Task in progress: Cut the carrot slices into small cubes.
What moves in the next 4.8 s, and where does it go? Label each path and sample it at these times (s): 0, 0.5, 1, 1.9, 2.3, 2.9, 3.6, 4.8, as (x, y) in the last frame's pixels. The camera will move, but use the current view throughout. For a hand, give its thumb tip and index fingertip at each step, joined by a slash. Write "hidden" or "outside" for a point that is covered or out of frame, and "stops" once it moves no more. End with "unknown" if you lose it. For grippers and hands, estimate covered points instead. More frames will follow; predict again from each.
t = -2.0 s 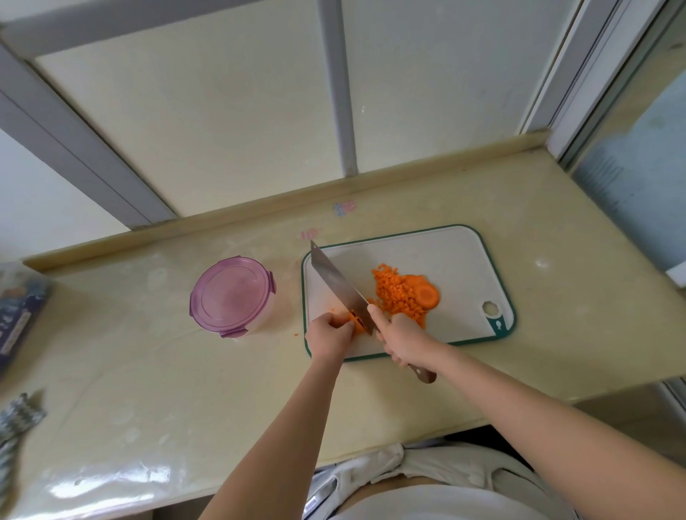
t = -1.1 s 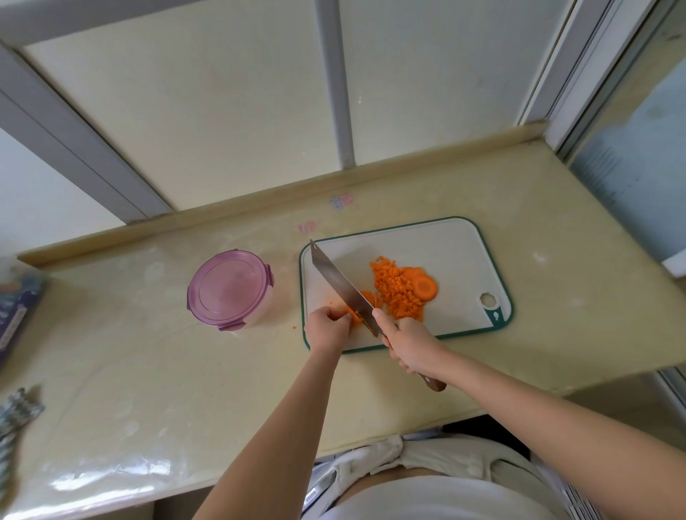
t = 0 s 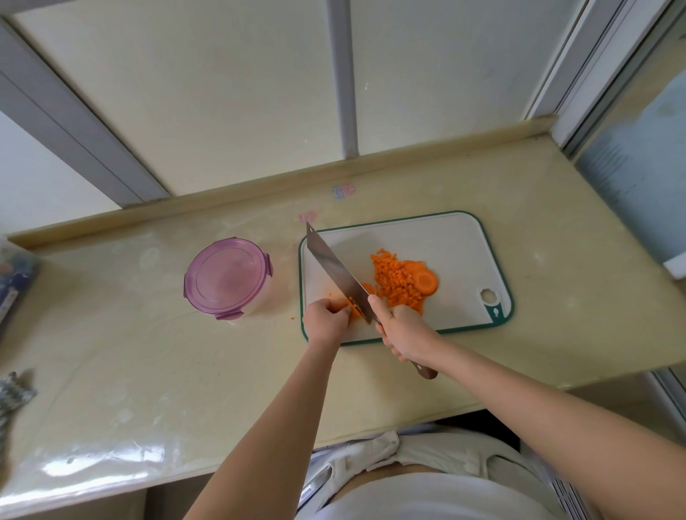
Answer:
kitchen knife with wooden handle: (354, 291) (356, 297) (345, 291) (381, 270) (397, 266) (397, 267) (376, 313) (368, 324)
small bunch of carrot slices and strips: (357, 303) (360, 300) (362, 298) (363, 293) (370, 288) (370, 297) hidden (372, 290)
left hand: (347, 307)/(348, 311) (346, 307)/(349, 310) (348, 307)/(350, 311) (371, 298)/(346, 282) (371, 291)/(358, 279) (367, 298)/(371, 278) (387, 285)/(385, 264) (374, 285)/(372, 289)
right hand: (368, 293)/(384, 329) (370, 300)/(387, 336) (359, 295)/(377, 335) (398, 275)/(406, 315) (413, 274)/(416, 315) (411, 282)/(422, 321) (387, 331)/(420, 332) (380, 344)/(410, 336)

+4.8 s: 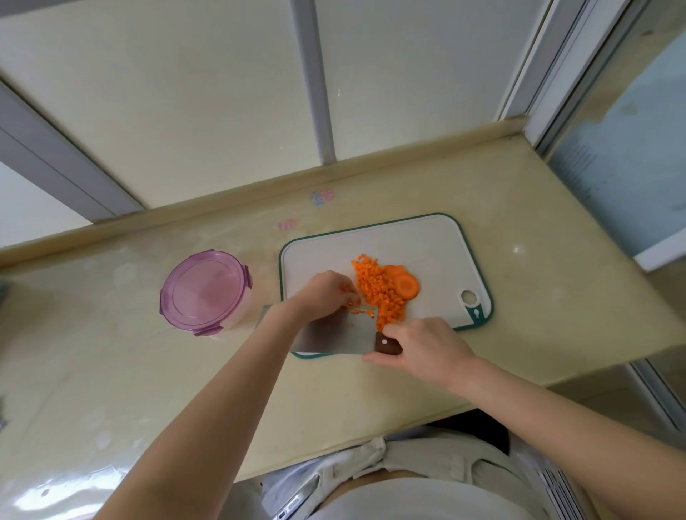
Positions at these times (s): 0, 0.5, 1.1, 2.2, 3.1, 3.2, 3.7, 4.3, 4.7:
kitchen knife with wooden handle: (348, 333) (349, 330) (367, 268) (369, 282) (350, 289) (349, 287) (362, 282) (358, 296) (350, 285)
left hand: (355, 292)/(353, 296) (338, 275)/(344, 280) (332, 290)/(337, 290) (352, 309)/(341, 281) (347, 332)/(351, 309) (347, 330)/(351, 308) (353, 311)/(344, 287) (345, 312)/(346, 311) (347, 312)/(345, 313)
right hand: (360, 353)/(391, 343) (362, 348)/(393, 340) (382, 289)/(390, 325) (380, 297)/(389, 333) (364, 300)/(373, 342) (360, 299)/(367, 337) (375, 287)/(385, 326) (371, 303)/(387, 342) (364, 295)/(371, 334)

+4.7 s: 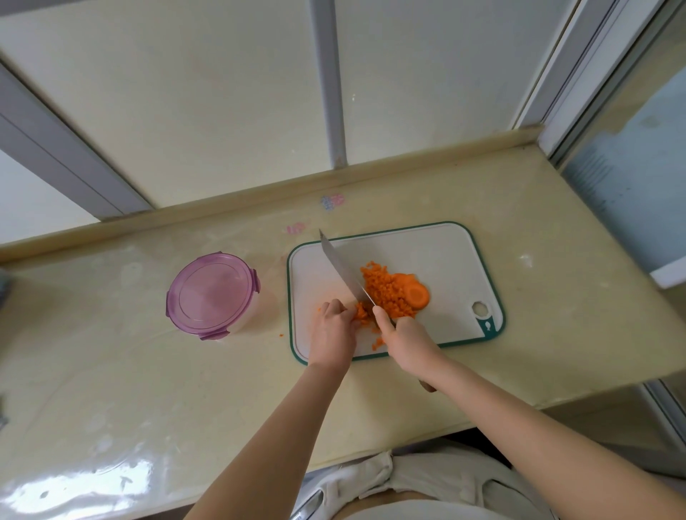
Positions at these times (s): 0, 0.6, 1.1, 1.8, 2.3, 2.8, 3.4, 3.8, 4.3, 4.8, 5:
kitchen knife with wooden handle: (360, 294) (368, 306) (354, 299) (367, 301) (356, 303) (358, 301) (367, 312) (354, 306) (357, 304) (362, 309) (361, 316)
left hand: (355, 320)/(353, 320) (352, 317)/(353, 312) (354, 318)/(352, 315) (349, 318)/(353, 309) (348, 318)/(351, 310) (350, 320)/(352, 312) (348, 318)/(349, 313) (347, 320)/(349, 312) (351, 320)/(347, 304) (346, 322)/(348, 316) (345, 322)/(348, 319)
right hand: (375, 304)/(381, 344) (383, 311)/(397, 353) (366, 310)/(376, 349) (380, 303)/(394, 344) (369, 312)/(378, 351) (372, 304)/(389, 342) (381, 316)/(397, 354) (366, 319)/(375, 352) (370, 308)/(385, 349) (375, 311)/(391, 350) (374, 319)/(389, 362)

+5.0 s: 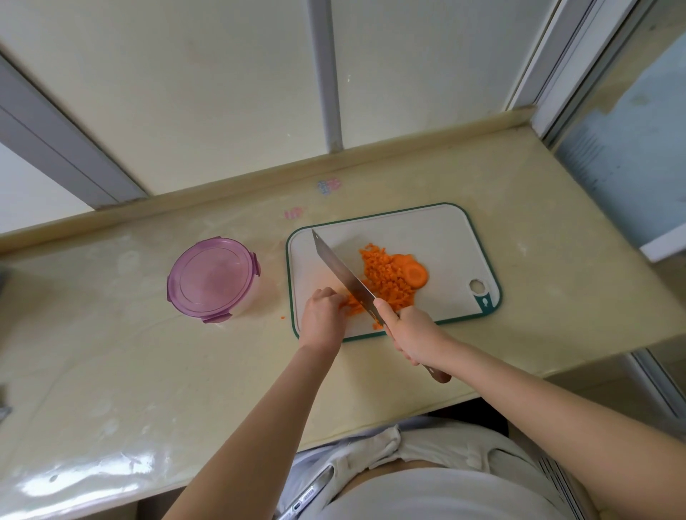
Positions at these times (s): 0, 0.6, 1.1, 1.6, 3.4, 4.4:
kitchen knife with wooden handle: (362, 295) (353, 288) (362, 286) (355, 291) (345, 291) (355, 298)
right hand: (374, 296)/(390, 338) (365, 295)/(380, 336) (376, 288)/(390, 326) (367, 301)/(384, 337) (359, 304)/(375, 336) (368, 303)/(388, 343)

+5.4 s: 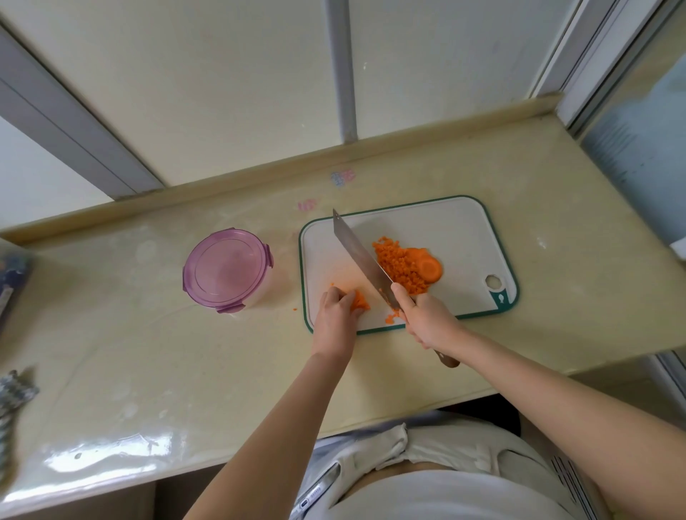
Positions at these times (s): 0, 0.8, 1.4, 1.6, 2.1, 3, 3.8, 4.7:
kitchen knife with wooden handle: (378, 279) (361, 288) (361, 285) (366, 280) (363, 287) (365, 278) (357, 288) (374, 273)
right hand: (392, 281)/(405, 319) (374, 296)/(393, 336) (377, 291)/(393, 330) (381, 284)/(393, 322) (376, 292)/(387, 332) (381, 281)/(393, 319) (370, 297)/(388, 339) (391, 280)/(400, 317)

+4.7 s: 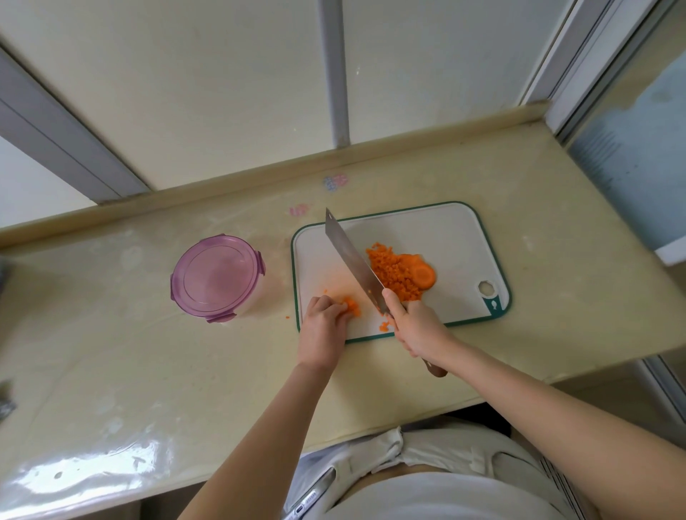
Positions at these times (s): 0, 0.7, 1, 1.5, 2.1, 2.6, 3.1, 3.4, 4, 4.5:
kitchen knife with wooden handle: (369, 281) (348, 296) (342, 286) (361, 283) (345, 293) (348, 282) (350, 288) (343, 293) (362, 280) (431, 244)
small bunch of carrot slices and strips: (349, 307) (350, 306) (350, 306) (347, 307) (346, 310) (346, 307) (343, 306) (342, 308) (355, 305) (390, 278)
right hand: (385, 288)/(395, 325) (361, 306)/(379, 343) (356, 298)/(372, 329) (375, 290)/(384, 329) (358, 301)/(373, 335) (361, 285)/(376, 323) (363, 292)/(375, 333) (356, 303)/(375, 345) (376, 291)/(386, 329) (443, 256)/(445, 296)

